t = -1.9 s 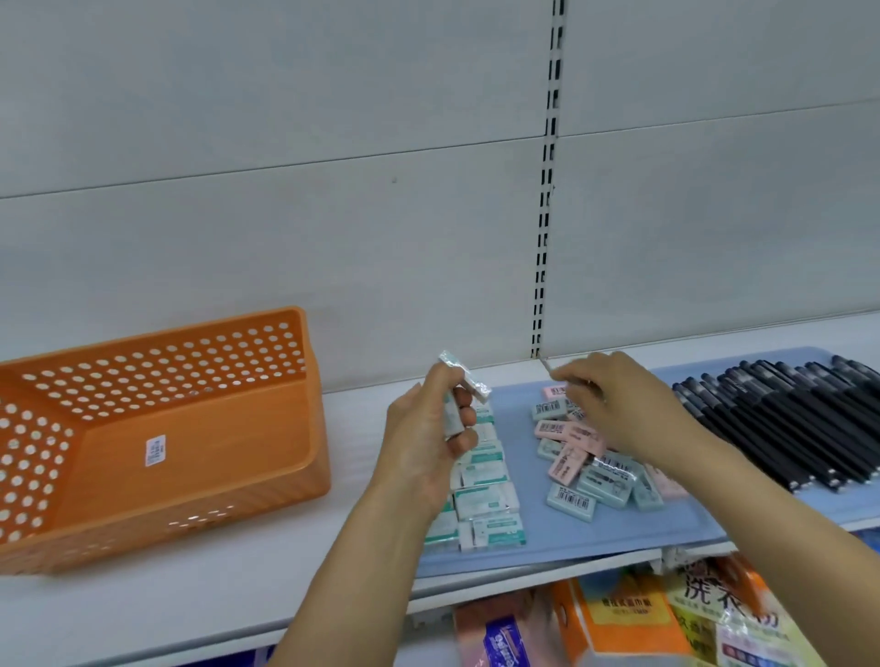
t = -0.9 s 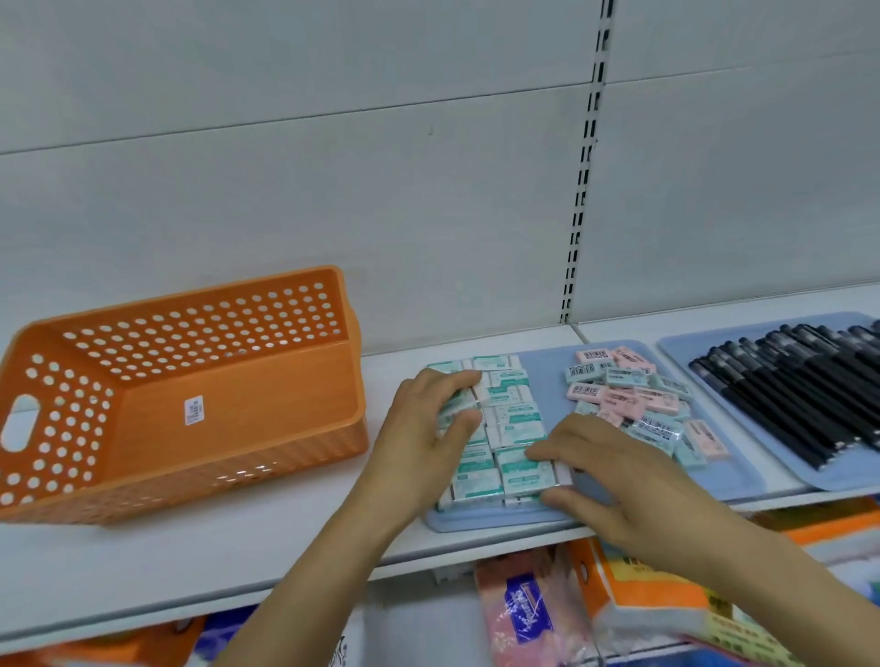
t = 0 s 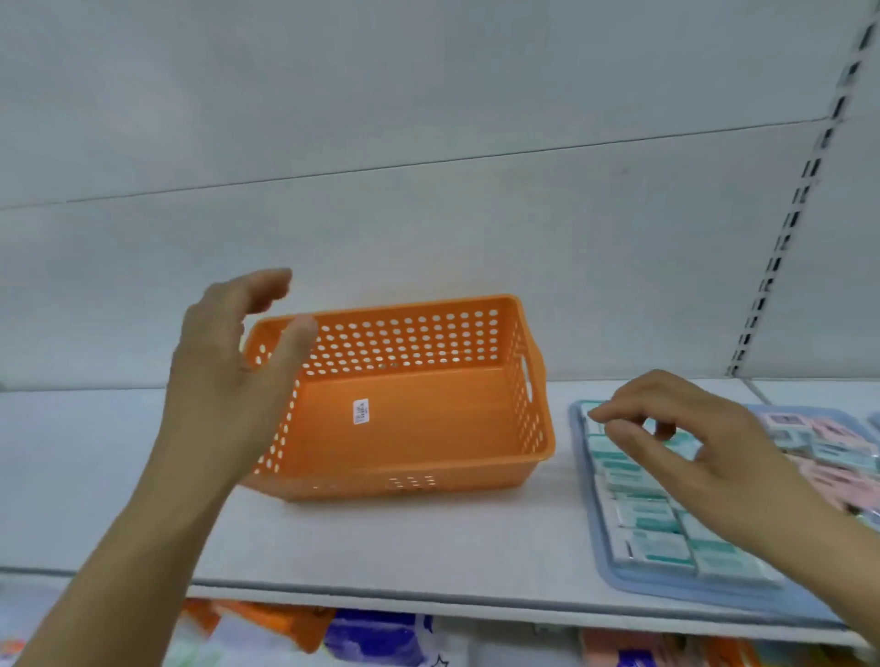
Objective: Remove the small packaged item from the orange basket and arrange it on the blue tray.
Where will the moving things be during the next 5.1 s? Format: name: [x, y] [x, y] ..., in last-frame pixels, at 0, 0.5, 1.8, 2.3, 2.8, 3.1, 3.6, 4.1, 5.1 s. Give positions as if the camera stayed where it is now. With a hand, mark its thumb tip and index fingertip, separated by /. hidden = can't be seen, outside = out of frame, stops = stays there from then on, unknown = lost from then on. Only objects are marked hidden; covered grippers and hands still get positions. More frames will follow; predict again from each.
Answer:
orange perforated basket: [399, 402] [407, 418] [426, 399] [428, 400] [430, 401] [397, 407] stops
handful of small teal erasers: hidden [339, 493] [272, 484] [301, 441] [331, 395] [439, 343] [832, 402] outside hidden
left hand: [307, 318]/[288, 271] [237, 392]/[220, 359] [247, 386]/[235, 354] unknown
right hand: [603, 424]/[590, 428] [407, 473]/[422, 473] [256, 479]/[271, 486] unknown

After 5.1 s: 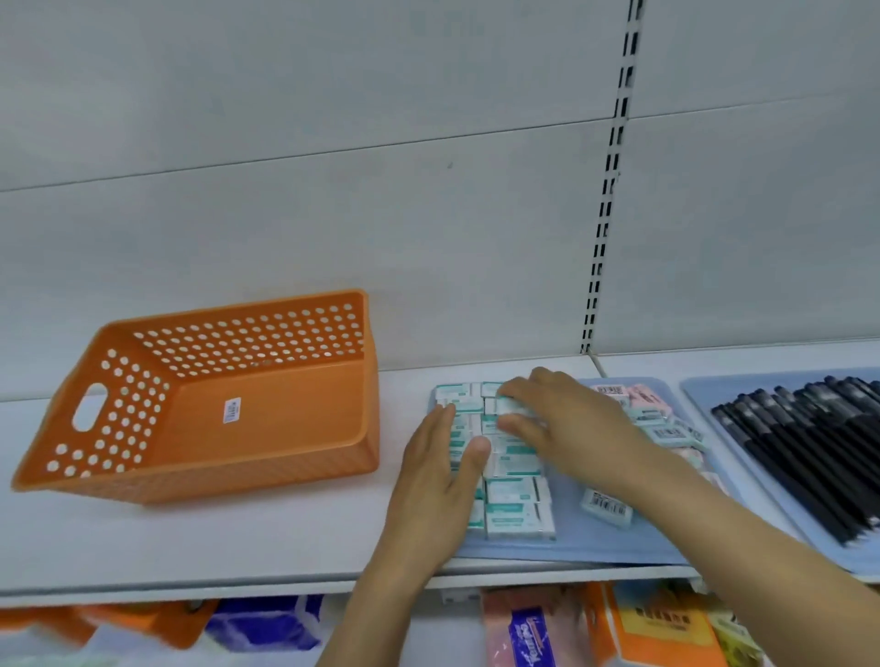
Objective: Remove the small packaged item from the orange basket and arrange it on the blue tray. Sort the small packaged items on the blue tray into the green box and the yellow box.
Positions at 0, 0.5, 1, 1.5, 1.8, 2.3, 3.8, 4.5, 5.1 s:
blue tray of erasers: [577, 470] [577, 470] [577, 470] [577, 470] [577, 470] [563, 468] [604, 601] outside hidden
left hand: [484, 434]/[454, 393] [482, 453]/[443, 402] [467, 446]/[439, 399] [469, 395]/[438, 378] [461, 405]/[443, 394] [447, 407]/[451, 460] [490, 650]/[451, 597] outside unknown
right hand: [498, 409]/[496, 383] [546, 406]/[538, 370] [643, 417]/[667, 382] [651, 397]/[659, 372] [678, 408]/[684, 390] [691, 413]/[680, 462] outside/[842, 557] unknown

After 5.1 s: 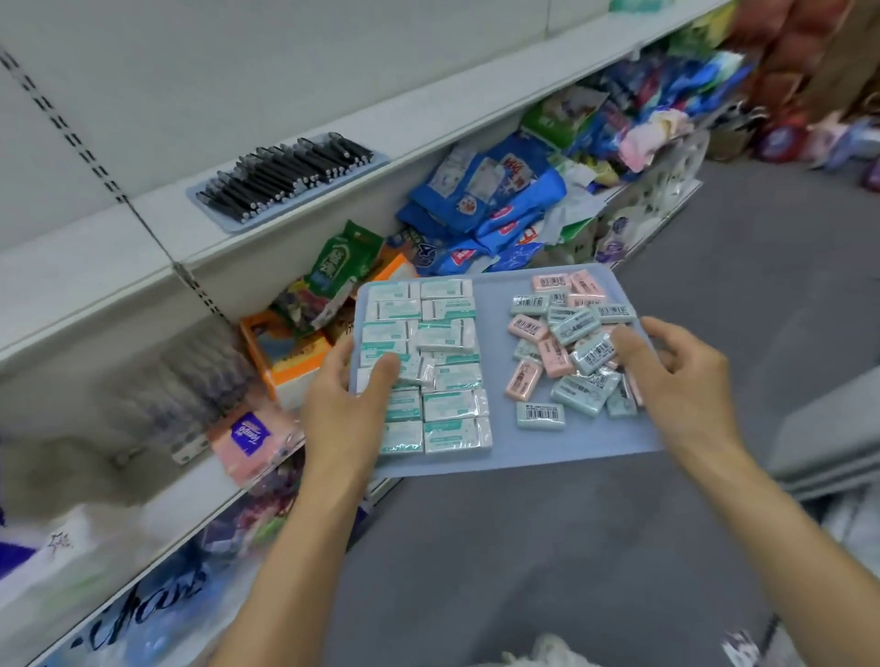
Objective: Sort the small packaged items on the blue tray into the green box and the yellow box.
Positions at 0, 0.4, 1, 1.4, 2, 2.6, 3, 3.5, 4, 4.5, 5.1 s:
blue tray of erasers: [500, 369] [672, 300] [732, 147] [777, 86] [759, 20] [649, 9] [623, 15] stops
white and teal eraser: hidden hidden hidden hidden hidden hidden hidden hidden [604, 12] outside outside
left hand: [393, 353]/[379, 340] [595, 261]/[537, 252] [664, 118]/[647, 110] [718, 67]/[707, 58] [715, 10]/[709, 2] [616, 4]/[605, 7] [597, 14]/[590, 20] [597, 20]/[587, 32] [607, 19]/[595, 17] outside outside
right hand: [616, 326]/[618, 328] [802, 269]/[806, 272] [832, 120]/[830, 125] [864, 59]/[870, 58] outside outside outside/[641, 4] outside [604, 14]/[596, 15] outside outside

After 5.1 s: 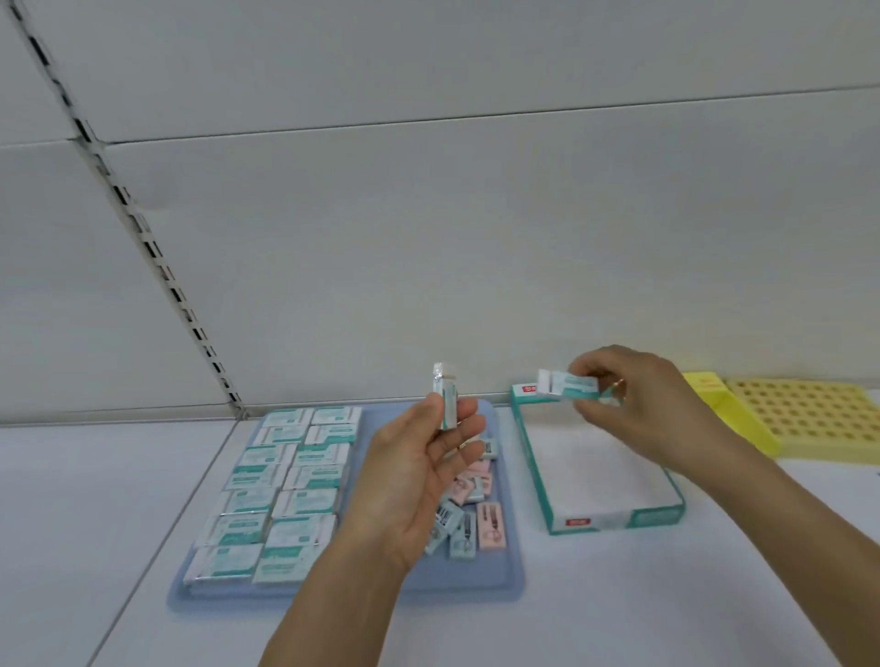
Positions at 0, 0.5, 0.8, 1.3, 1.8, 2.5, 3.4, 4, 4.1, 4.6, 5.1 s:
white and teal eraser: [568, 385] [537, 419] stops
white and teal eraser: [445, 397] [468, 397] [481, 379] [573, 375] [583, 418] hidden [585, 420] stops
white and teal eraser: hidden hidden hidden hidden hidden hidden [299, 504] [348, 443] [369, 439] [542, 436] [544, 443]
white and teal eraser: hidden hidden hidden hidden hidden hidden [238, 503] [300, 425] [325, 417] [420, 400] [452, 407]
left hand: [441, 397]/[469, 401] [457, 399]/[481, 404] [505, 396]/[487, 379] [546, 385]/[554, 384] [571, 460]/[546, 418] [498, 433]/[497, 391] [271, 495]/[237, 477] [317, 422]/[328, 425] [346, 414]/[350, 416] [409, 391]/[434, 413] [454, 425]/[459, 390]
right hand: [582, 408]/[569, 386] [547, 422]/[541, 414] [530, 378]/[514, 384] [571, 389]/[568, 368] [594, 406]/[575, 391] [520, 407]/[518, 411] [303, 497]/[328, 501] [363, 453]/[366, 448] [384, 450]/[388, 443] [563, 452]/[559, 443] [541, 427]/[527, 412]

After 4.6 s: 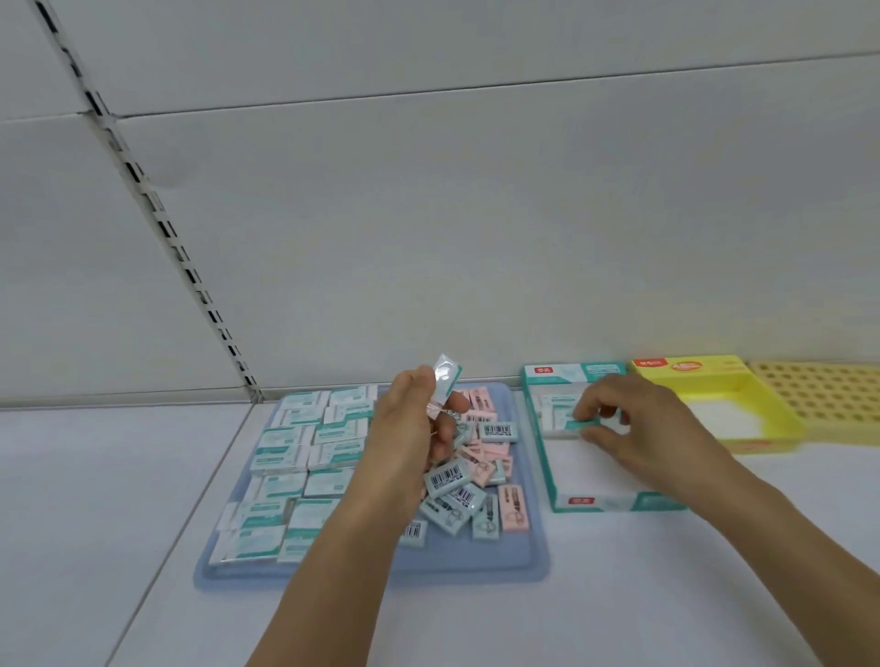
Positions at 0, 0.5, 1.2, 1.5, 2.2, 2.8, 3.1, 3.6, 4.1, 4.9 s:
white and teal eraser: [443, 382] [475, 390] [621, 416] [610, 424] stops
white and teal eraser: hidden hidden hidden hidden hidden [316, 514] [315, 512] [377, 412] [495, 400] [559, 442]
white and teal eraser: hidden hidden hidden hidden hidden [261, 517] [252, 511] [345, 459] [429, 407] [474, 402]
left hand: [430, 373]/[455, 396] [476, 408]/[481, 373] [565, 422]/[565, 399] [546, 409]/[555, 408] [488, 427]/[489, 399] [271, 532]/[285, 468] [277, 513]/[282, 500] [373, 410]/[392, 425] [470, 391]/[469, 387] [465, 384]/[483, 373]
right hand: [584, 436]/[582, 426] [562, 410]/[548, 395] [626, 415]/[613, 387] [614, 417]/[594, 396] [513, 418]/[510, 411] [305, 526]/[316, 484] [307, 525]/[330, 500] [372, 432]/[376, 411] [484, 415]/[485, 389] [551, 437]/[552, 430]

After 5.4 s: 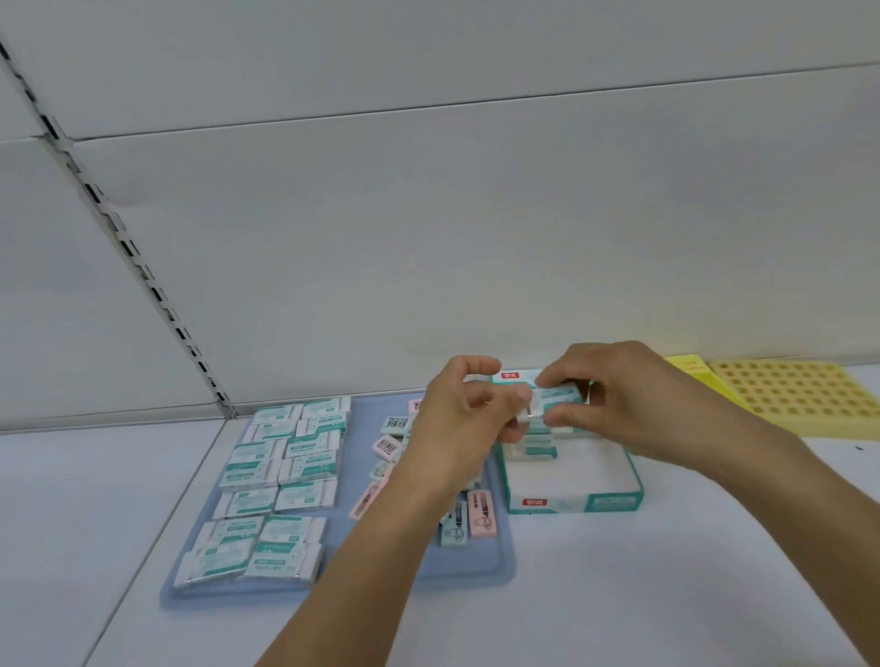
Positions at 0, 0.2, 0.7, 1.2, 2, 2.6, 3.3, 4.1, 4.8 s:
white and teal eraser: [553, 400] [595, 428] [582, 445] stops
white and teal eraser: hidden hidden hidden hidden [349, 424] [537, 415] [535, 470] stops
white and teal eraser: hidden hidden hidden hidden [311, 437] [423, 402] [456, 428] [585, 418] [592, 467]
left hand: [527, 386]/[506, 368] [561, 463]/[548, 436] [557, 467]/[541, 442] [266, 479]/[275, 448] [315, 449]/[305, 442] [419, 411]/[423, 411] [469, 440]/[462, 414] [541, 429]/[538, 419] [542, 455]/[542, 434]
right hand: [542, 413]/[531, 382] [579, 432]/[573, 404] [571, 437]/[572, 429] [356, 450]/[352, 445] [353, 438]/[353, 434] [548, 429]/[537, 422] [525, 442]/[519, 433] [594, 432]/[584, 399] [580, 447]/[576, 444]

